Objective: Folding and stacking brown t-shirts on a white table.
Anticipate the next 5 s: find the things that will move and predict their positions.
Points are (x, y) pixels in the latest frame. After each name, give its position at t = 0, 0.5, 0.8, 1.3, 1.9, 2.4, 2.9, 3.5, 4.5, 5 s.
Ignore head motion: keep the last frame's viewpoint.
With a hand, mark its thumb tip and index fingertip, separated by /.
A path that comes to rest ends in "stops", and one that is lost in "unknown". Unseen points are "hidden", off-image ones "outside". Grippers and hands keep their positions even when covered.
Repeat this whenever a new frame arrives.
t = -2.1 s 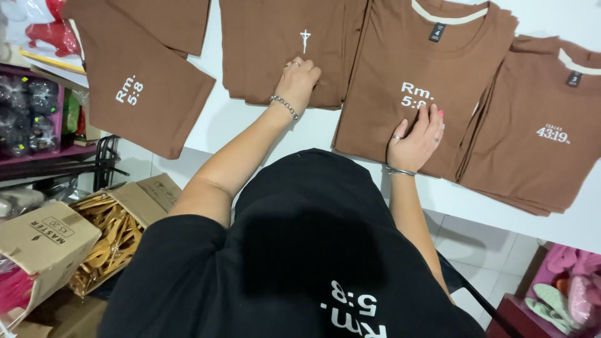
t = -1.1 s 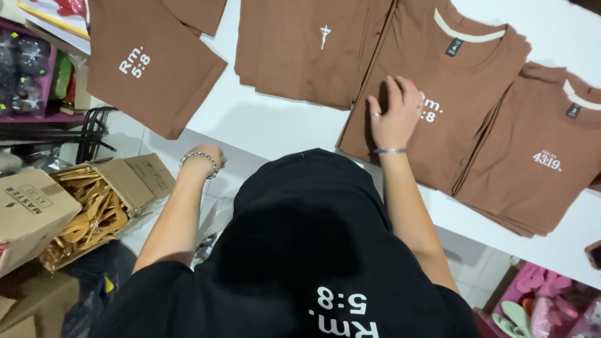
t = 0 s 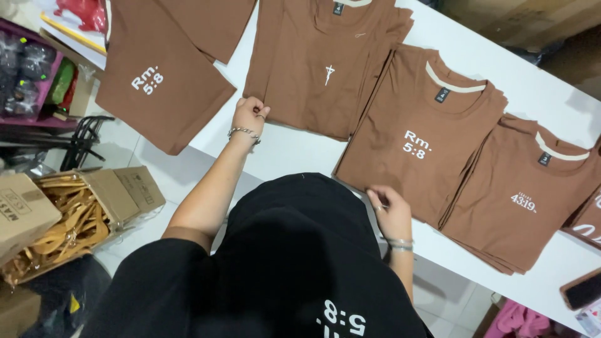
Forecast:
folded brown t-shirts with white cross: (322, 66) (318, 60) (315, 73) (315, 85) (322, 85) (315, 102) (316, 95) (319, 85) (311, 88) (344, 81)
left hand: (267, 108)/(262, 110) (253, 101)/(252, 105) (246, 116)/(245, 118) (334, 87)/(334, 81) (296, 70)/(292, 69) (198, 191)/(189, 197) (258, 131)/(253, 128) (267, 118)/(259, 116) (249, 126)/(246, 125) (320, 35)/(317, 22)
right hand: (368, 191)/(371, 187) (324, 131)/(336, 133) (341, 139)/(341, 146) (338, 153)/(345, 163) (338, 153)/(346, 163) (338, 152)/(346, 163) (347, 165)/(350, 154) (343, 150)/(348, 154) (331, 156)/(341, 151) (424, 134)/(433, 142)

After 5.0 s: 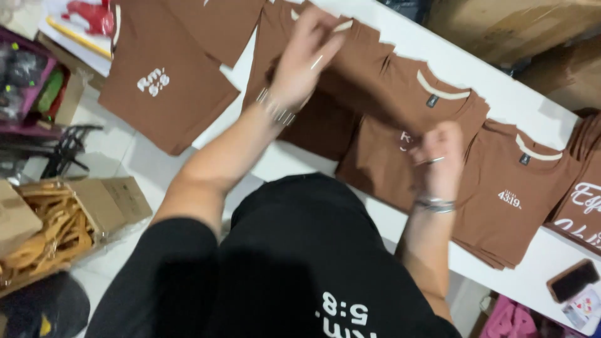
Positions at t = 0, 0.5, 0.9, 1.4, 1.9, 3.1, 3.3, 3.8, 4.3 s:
folded brown t-shirts with white cross: (352, 84) (408, 109) (379, 121) (374, 122) (376, 119) (377, 123) (375, 125) (370, 123) (369, 122)
left hand: (340, 37)/(337, 26) (352, 26)/(354, 23) (306, 111)/(309, 97) (315, 143)/(314, 142) (332, 148)/(333, 137) (311, 137)/(301, 117) (310, 137)/(298, 118) (303, 139)/(296, 126) (303, 138)/(301, 127)
right hand: (429, 129)/(437, 136) (370, 236)/(355, 215) (412, 174)/(422, 178) (409, 165)/(413, 175) (420, 143)/(429, 147) (426, 167)/(445, 170) (416, 173)/(433, 175) (437, 104)/(442, 112) (428, 100)/(432, 105)

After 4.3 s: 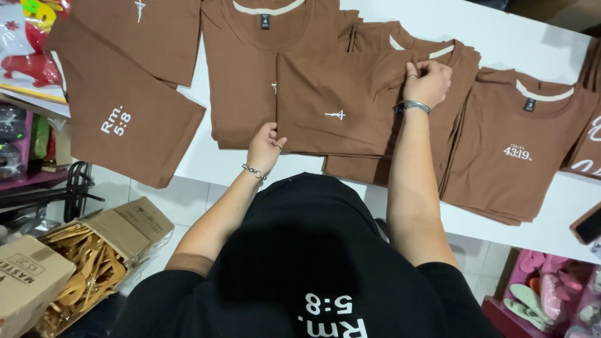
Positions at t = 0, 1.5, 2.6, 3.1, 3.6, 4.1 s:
folded brown t-shirts with white cross: (349, 105) (368, 100) outside outside outside (154, 8)
left hand: (284, 139)/(280, 127) (319, 106)/(324, 101) (137, 64)/(139, 63) (160, 70)/(149, 71) (161, 72)/(152, 72) (149, 70)/(148, 70)
right hand: (410, 65)/(415, 69) (425, 147)/(445, 138) (423, 145)/(445, 137) (400, 127)/(413, 117) (472, 48)/(480, 41) (494, 61)/(504, 59)

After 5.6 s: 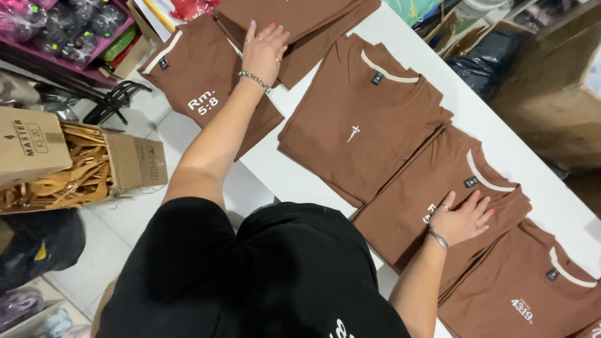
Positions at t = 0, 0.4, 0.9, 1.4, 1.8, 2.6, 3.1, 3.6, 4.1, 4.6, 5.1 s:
folded brown t-shirts with white cross: (286, 17) (293, 20) (299, 10) outside (301, 46) stops
folded brown t-shirts with white cross: (359, 122) (359, 122) (359, 122) (359, 122) (359, 122) (359, 122) (308, 80) (369, 102) (358, 124) stops
left hand: (283, 44)/(290, 35) (274, 53)/(249, 46) (266, 7)/(259, 29) outside (274, 53)/(242, 36) (354, 200)/(374, 185) (309, 73)/(306, 69) (360, 164)/(372, 165) (315, 180)/(317, 178) (328, 155)/(322, 162) (320, 168)/(320, 184)

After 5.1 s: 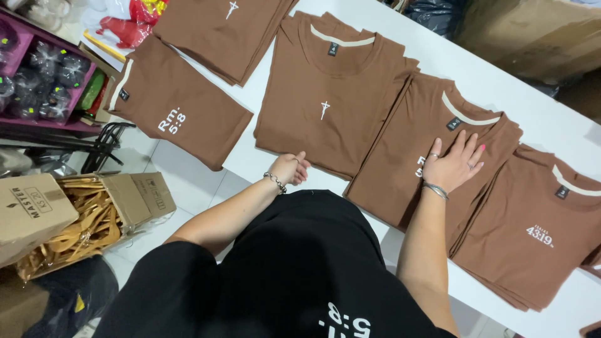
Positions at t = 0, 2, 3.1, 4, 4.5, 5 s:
folded brown t-shirts with white cross: (329, 99) hidden outside (219, 13) (227, 15) (227, 16)

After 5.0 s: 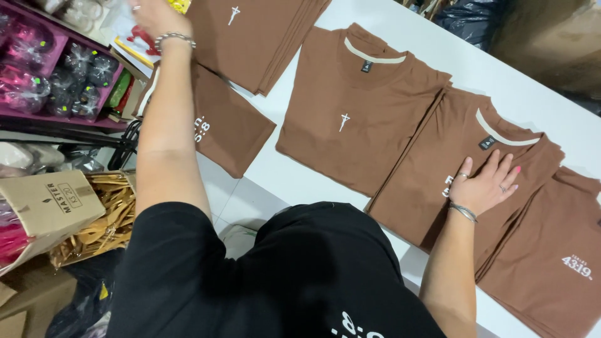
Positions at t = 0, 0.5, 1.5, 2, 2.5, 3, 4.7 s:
brown t-shirt with white cross: (353, 113) (353, 113) (353, 113) (353, 113) (353, 113) (332, 151) (515, 161)
left hand: (165, 17)/(156, 4) (301, 8)/outside unknown
right hand: (470, 161)/(497, 151) (467, 157)/(495, 148) (469, 157)/(497, 150) (471, 162)/(500, 154) (378, 163)/(395, 161) (345, 197)/(349, 192) unknown

